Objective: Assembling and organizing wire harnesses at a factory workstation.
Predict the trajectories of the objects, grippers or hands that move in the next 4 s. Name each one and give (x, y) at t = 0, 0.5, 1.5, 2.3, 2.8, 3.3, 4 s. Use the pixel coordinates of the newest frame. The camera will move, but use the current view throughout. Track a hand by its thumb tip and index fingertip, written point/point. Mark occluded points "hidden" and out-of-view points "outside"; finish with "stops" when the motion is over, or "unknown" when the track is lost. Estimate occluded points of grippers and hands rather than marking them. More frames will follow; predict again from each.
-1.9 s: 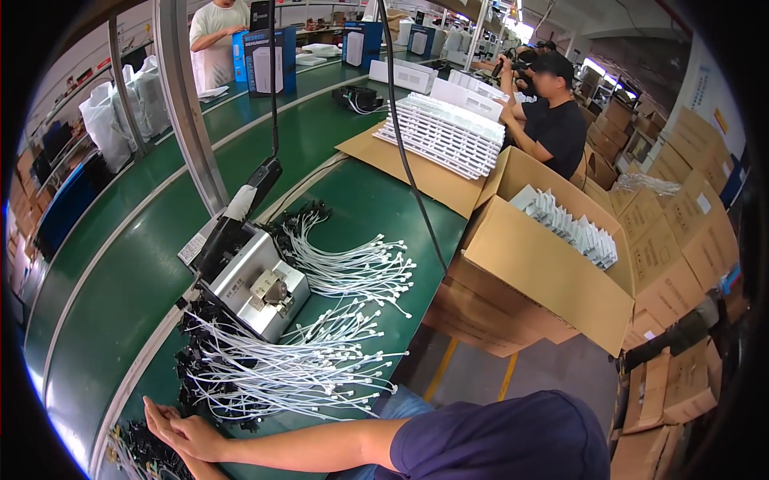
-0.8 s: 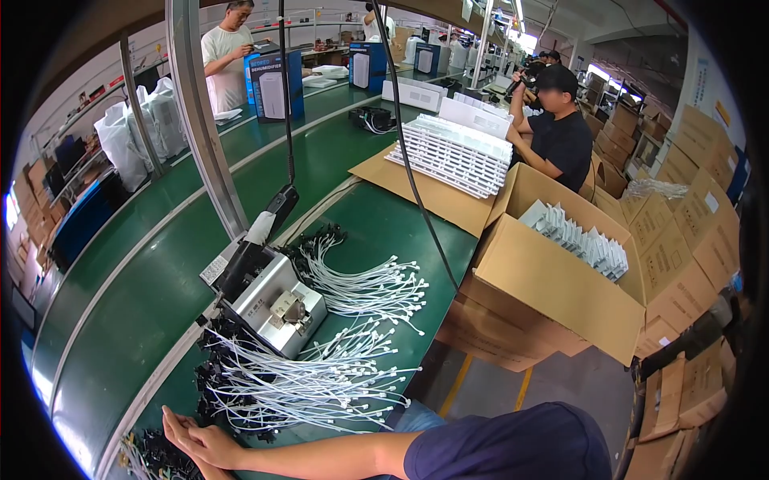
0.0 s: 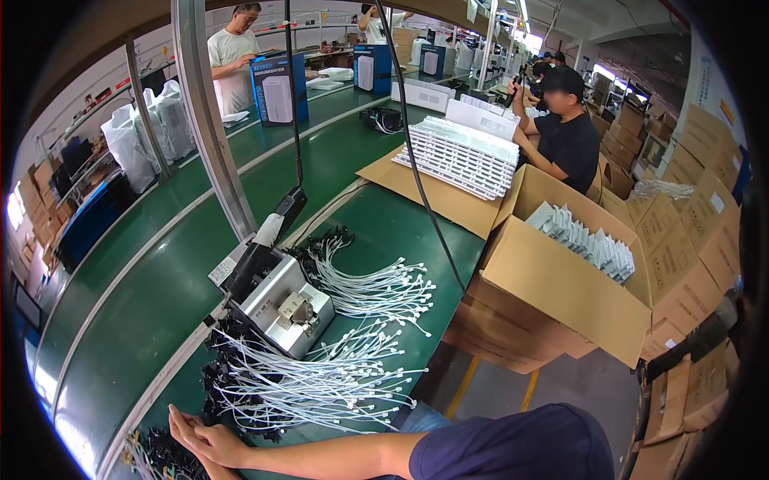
left hand: (167, 431)/(157, 422) (183, 417)/(173, 407) (181, 420)/(175, 410) (195, 427)/(177, 419) (194, 438)/(193, 434) (189, 429)/(196, 424) (171, 370)/(183, 389)
right hand: (189, 436)/(202, 442) (189, 436)/(196, 438) (194, 432)/(210, 439) (189, 439)/(184, 425) (174, 438)/(179, 437) (191, 436)/(191, 430) (191, 431)/(204, 440)

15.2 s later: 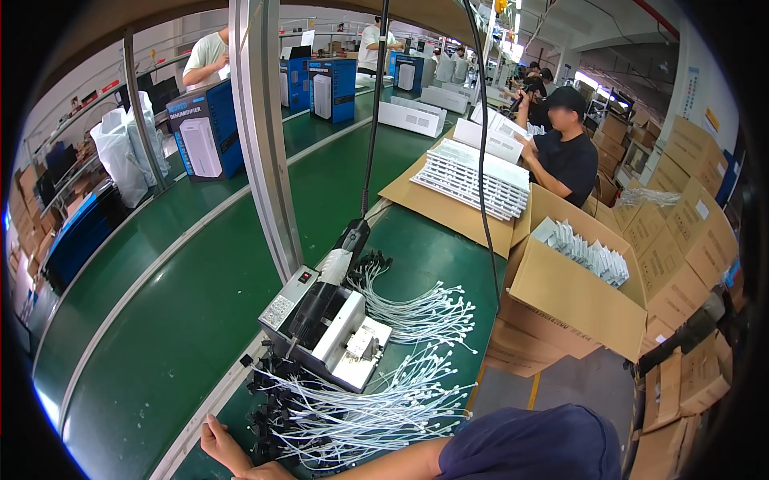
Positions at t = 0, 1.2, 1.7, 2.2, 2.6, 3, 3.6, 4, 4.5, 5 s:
left hand: (205, 417)/(222, 434) (200, 408)/(214, 423) (198, 409)/(213, 425) (201, 414)/(205, 416) (201, 414)/(212, 421) (199, 417)/(214, 427) stops

